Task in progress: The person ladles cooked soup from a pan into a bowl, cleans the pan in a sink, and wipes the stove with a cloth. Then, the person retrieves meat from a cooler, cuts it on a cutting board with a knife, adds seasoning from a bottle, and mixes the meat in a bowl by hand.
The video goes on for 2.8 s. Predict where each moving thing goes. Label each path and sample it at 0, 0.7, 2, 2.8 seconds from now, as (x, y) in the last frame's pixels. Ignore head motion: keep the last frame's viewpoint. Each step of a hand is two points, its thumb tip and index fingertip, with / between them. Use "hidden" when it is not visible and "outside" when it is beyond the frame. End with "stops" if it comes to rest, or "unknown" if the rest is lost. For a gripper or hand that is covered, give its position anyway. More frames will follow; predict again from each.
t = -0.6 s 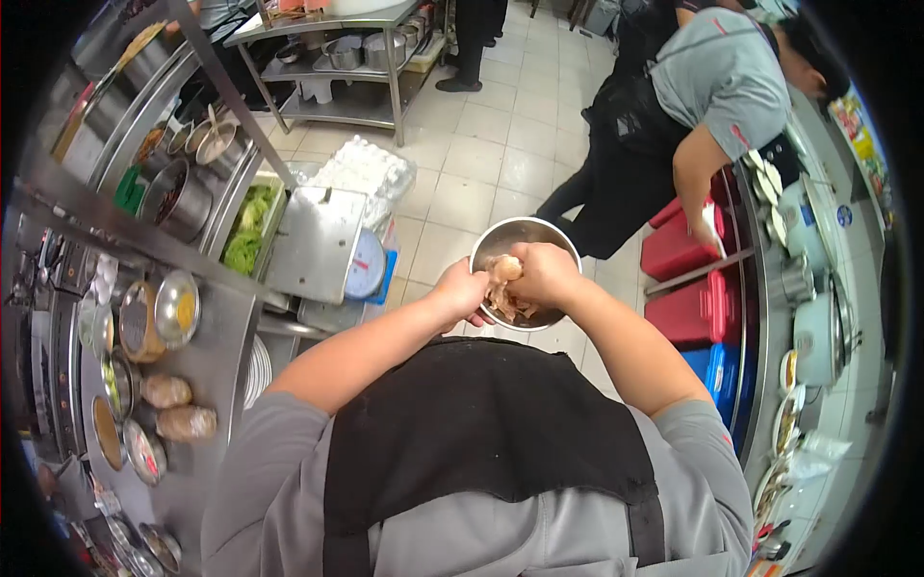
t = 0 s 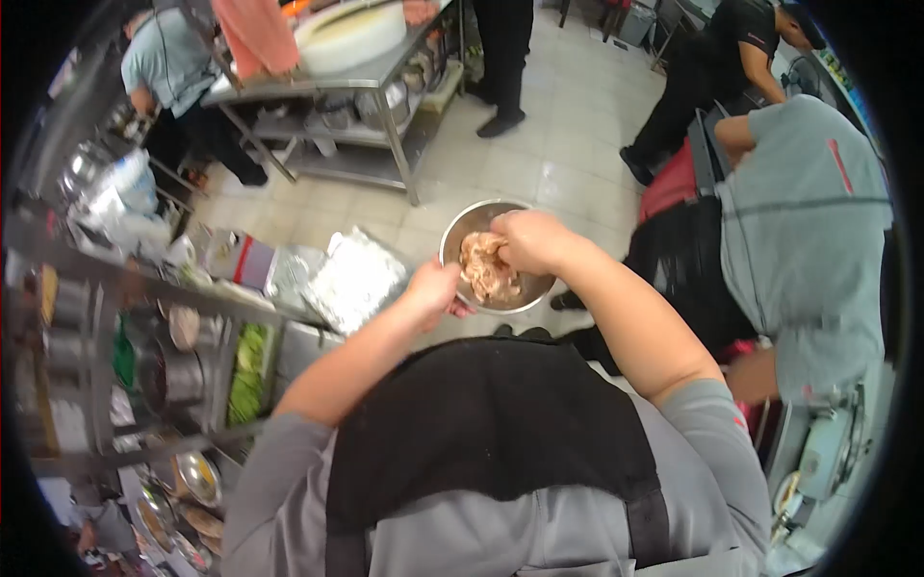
stainless steel mixing bowl: (498, 257) (418, 62) (356, 2) (356, 2)
raw meat pieces: (489, 267) (410, 62) (355, 17) (355, 13)
translucent seasoning squeeze bottle: hidden outside (276, 24) outside
left hand: (456, 270)/(467, 264) (390, 73)/(396, 76) (280, 40)/(259, 51) (312, 8)/outside
right hand: (499, 251)/(494, 243) (414, 68)/(420, 71) (364, 12)/(359, 14) (365, 10)/(355, 11)

